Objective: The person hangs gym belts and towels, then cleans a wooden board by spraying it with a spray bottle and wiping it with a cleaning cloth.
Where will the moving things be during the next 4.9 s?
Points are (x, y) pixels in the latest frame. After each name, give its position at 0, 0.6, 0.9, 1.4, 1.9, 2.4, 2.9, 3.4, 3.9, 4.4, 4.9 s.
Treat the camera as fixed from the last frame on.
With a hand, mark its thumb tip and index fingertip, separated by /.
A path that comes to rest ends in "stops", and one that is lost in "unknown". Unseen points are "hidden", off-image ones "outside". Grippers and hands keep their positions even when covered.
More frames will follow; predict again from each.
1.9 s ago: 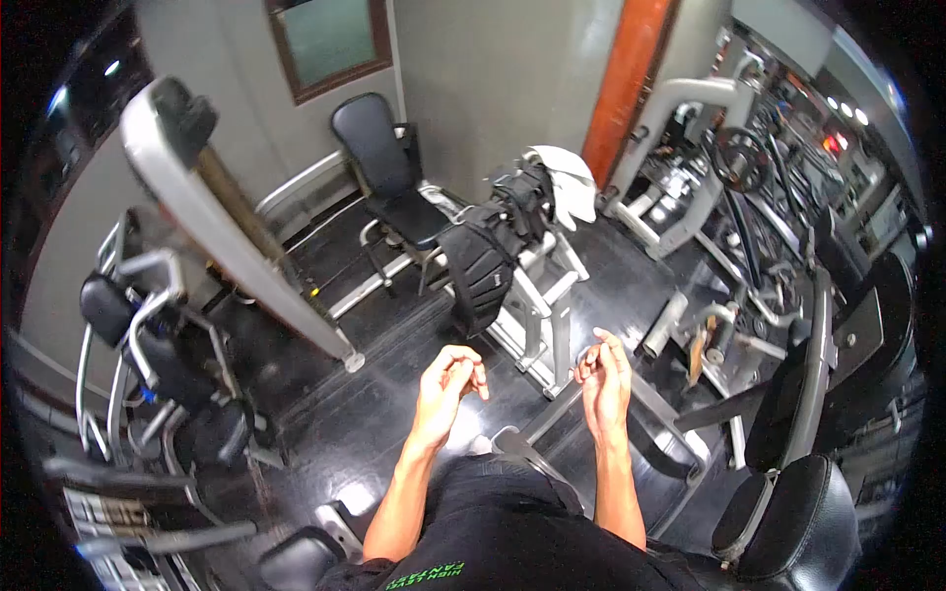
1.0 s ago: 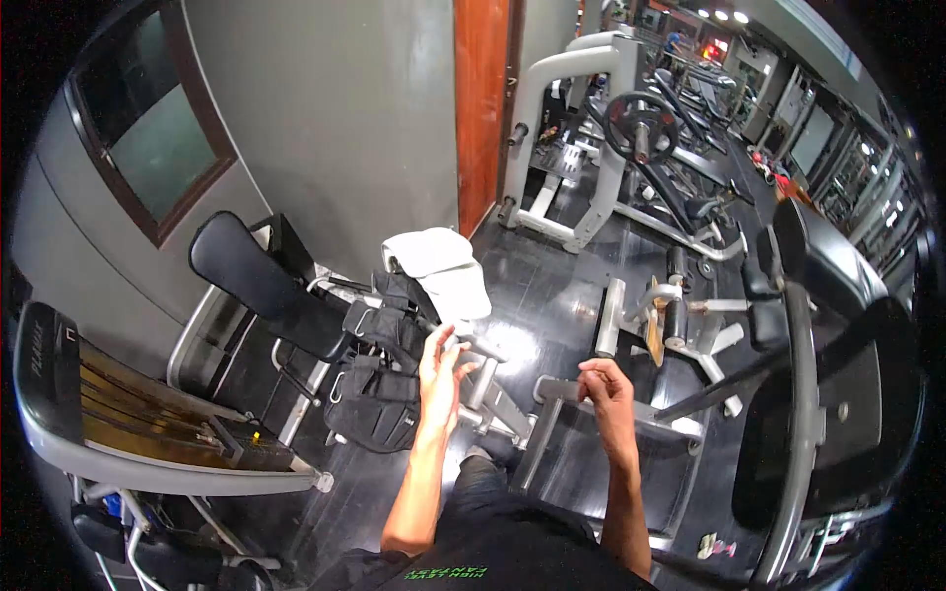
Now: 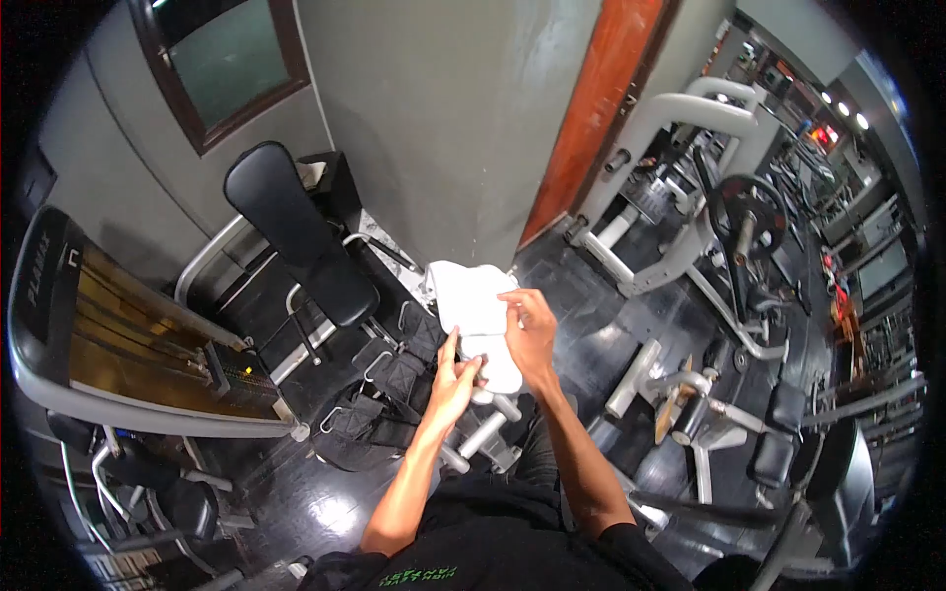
white towel with grey trim: (479, 307) (472, 327) (456, 315) (471, 288) (482, 290) (495, 278) (509, 273) (529, 164) (488, 117) (509, 92) (502, 74)
left hand: (478, 358)/(455, 328) (474, 324)/(446, 310) (509, 308)/(484, 291) (485, 302)/(454, 301) (491, 303)/(461, 300) (518, 290)/(475, 279) (546, 242)/(509, 230) (547, 205)/(533, 210) (459, 91)/(449, 103) (487, 29)/(460, 44) (466, 4)/(442, 17)
right hand: (508, 304)/(500, 295) (439, 287)/(433, 263) (462, 277)/(436, 264) (491, 222)/(474, 237) (508, 240)/(490, 242) (516, 235)/(502, 240) (530, 219)/(514, 225) (564, 67)/(550, 73) (578, 19)/(566, 26) (596, 3)/(584, 6) outside

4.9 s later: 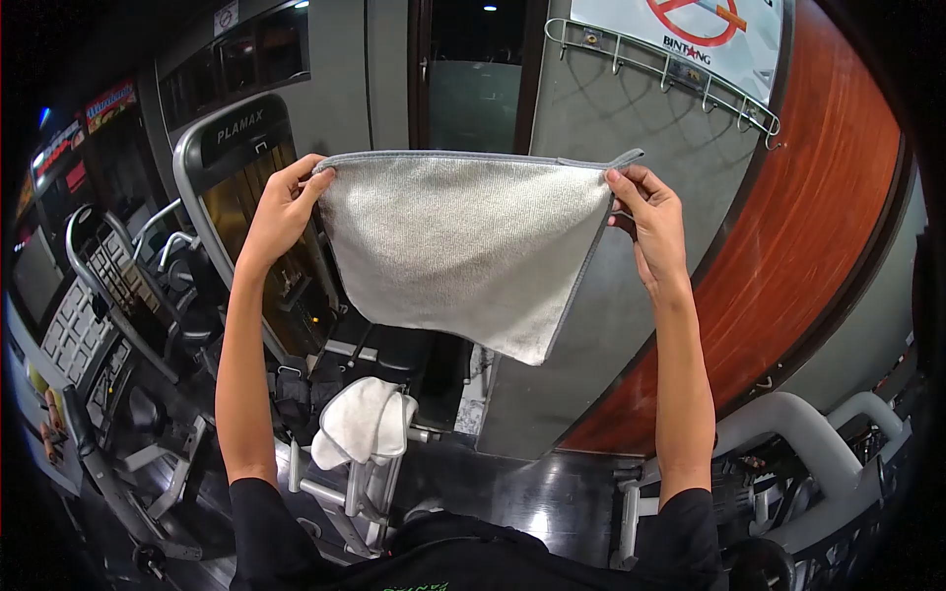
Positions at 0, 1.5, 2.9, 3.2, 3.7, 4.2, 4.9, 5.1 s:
white towel with grey trim: (458, 248) (550, 205) (554, 226) stops
white towel with grey trim: (364, 421) (364, 421) (363, 416) (354, 409) (367, 413) (401, 427) (409, 429) (428, 437)
left hand: (330, 171)/(333, 177) (570, 44)/(563, 55) (350, 410)/(340, 399) (381, 430)/(379, 415) (333, 407)/(335, 399) (352, 413)/(361, 413) (372, 382)/(381, 362) (409, 376)/(418, 370)
right hand: (612, 172)/(608, 177) (573, 56)/(565, 61) (379, 402)/(385, 394) (377, 389)/(394, 388) (402, 410)/(391, 397) (438, 411)/(428, 404) (471, 411)/(453, 399) (498, 422)/(487, 404)

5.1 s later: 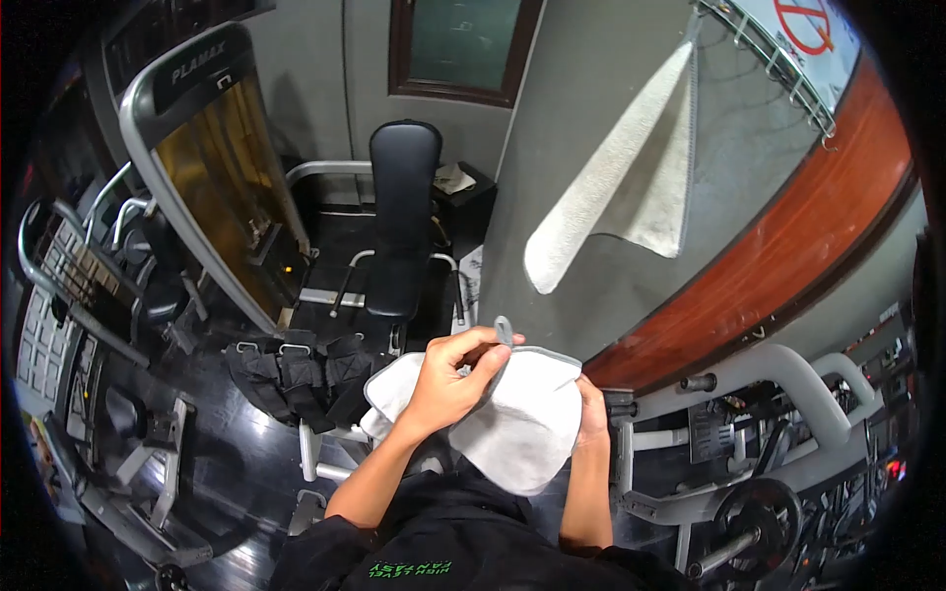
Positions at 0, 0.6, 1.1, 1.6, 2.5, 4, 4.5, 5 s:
white towel with grey trim: (520, 420) (568, 382) (622, 324) (604, 221) (609, 176) (618, 174) stops
white towel with grey trim: (390, 390) (390, 390) (390, 390) (390, 390) (390, 390) (408, 381) (439, 391) (458, 409)
left hand: (503, 354)/(509, 345) (634, 327)/(631, 315) (687, 211)/(674, 215) (703, 83)/(691, 86) (672, 44)/(661, 50) (365, 403)/(361, 394) (396, 410)/(387, 387) (415, 409)/(390, 382)
right hand: (565, 384)/(549, 365) (647, 316)/(647, 299) (694, 220)/(689, 217) (712, 91)/(701, 93) (699, 42)/(700, 39) (394, 410)/(389, 372) (472, 383)/(464, 372) (523, 386)/(502, 370)

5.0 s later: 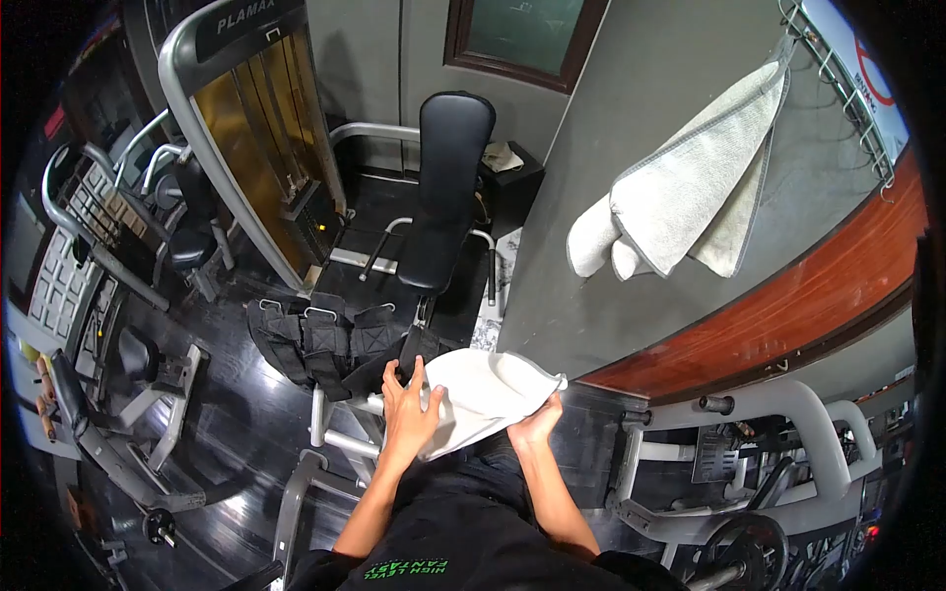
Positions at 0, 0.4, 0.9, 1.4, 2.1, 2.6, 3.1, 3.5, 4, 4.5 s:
white towel with grey trim: (482, 396) (502, 404) (580, 416) (559, 434) (640, 405) (710, 398) (750, 297) (750, 304) (753, 300) (754, 364)
left hand: (439, 392)/(417, 360) (443, 389)/(418, 360) (444, 394)/(419, 360) (481, 385)/(473, 356) (666, 383)/(663, 377) (626, 375)/(604, 357) (678, 134)/(660, 115) (679, 104)/(659, 95) (682, 108)/(662, 95) (847, 264)/(835, 222)
right hand: (552, 383)/(534, 363) (583, 390)/(564, 367) (630, 396)/(618, 387) (629, 401)/(613, 412) (694, 383)/(694, 357) (817, 324)/(808, 312) (859, 267)/(850, 257) (874, 265)/(865, 259) (886, 272)/(876, 263) (861, 280)/(850, 264)

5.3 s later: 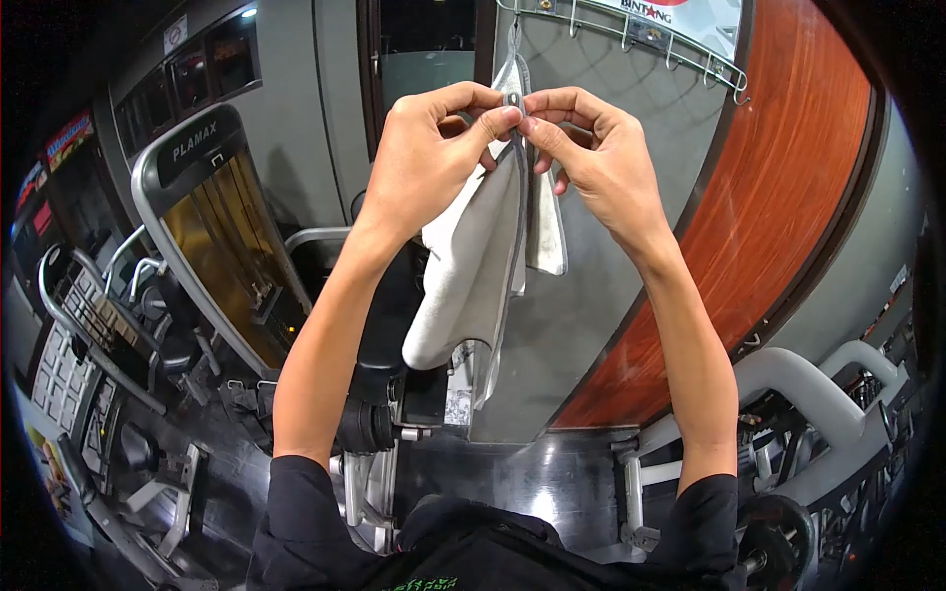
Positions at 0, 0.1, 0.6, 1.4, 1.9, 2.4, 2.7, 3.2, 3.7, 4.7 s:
white towel with grey trim: (476, 281) (482, 266) (512, 238) (526, 212) (516, 218) stops
black padded strap with D-ring: (378, 426) (378, 426) (378, 426) (378, 426) (378, 426) (376, 422) (380, 425) (420, 425) (420, 417) (436, 397)
left hand: (514, 116)/(510, 114) (511, 103)/(507, 102) (507, 62)/(508, 67) (516, 31)/(508, 42) (387, 232)/(390, 227) (357, 419)/(344, 404) (374, 430)/(351, 407) (369, 433)/(350, 411) (395, 441)/(395, 429) (398, 392)/(407, 375)
right hand: (529, 125)/(523, 113) (524, 109)/(525, 98) (514, 64)/(518, 66) (525, 40)/(525, 37) (414, 275)/(408, 268) (378, 408)/(385, 399) (383, 422)/(396, 407) (421, 412)/(416, 393) (429, 402)/(424, 379) (467, 404)/(472, 394)

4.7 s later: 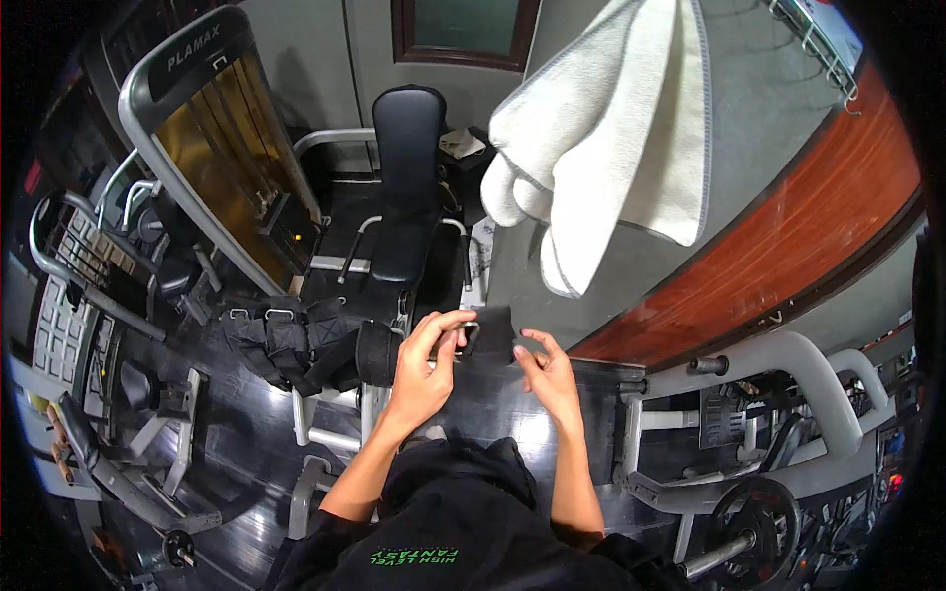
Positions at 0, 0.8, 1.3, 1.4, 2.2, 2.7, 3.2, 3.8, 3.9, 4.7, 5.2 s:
black padded strap with D-ring: (488, 335) (683, 343) (762, 255) (759, 232) (724, 105) (704, 66) (690, 74) (697, 62) stops
black padded strap with D-ring: (377, 355) (377, 355) (377, 355) (377, 355) (377, 355) (377, 355) (377, 355) (377, 355) (377, 355) (380, 350) (410, 351)
left hand: (452, 334)/(466, 314) (711, 303)/(723, 284) (804, 179)/(785, 170) (798, 146)/(781, 141) (754, 12)/(734, 7) outside outside (700, 24)/(705, 2) (564, 112)/(571, 98) (378, 366)/(356, 351) (379, 357)/(356, 343)
right hand: (520, 345)/(523, 331) (725, 297)/(732, 298) (825, 192)/(817, 188) (826, 163)/(811, 155) (785, 36)/(771, 34) outside (737, 1)/(735, 4) (763, 72)/(771, 45) (693, 162)/(694, 147) (390, 345)/(403, 349) (419, 346)/(434, 356)

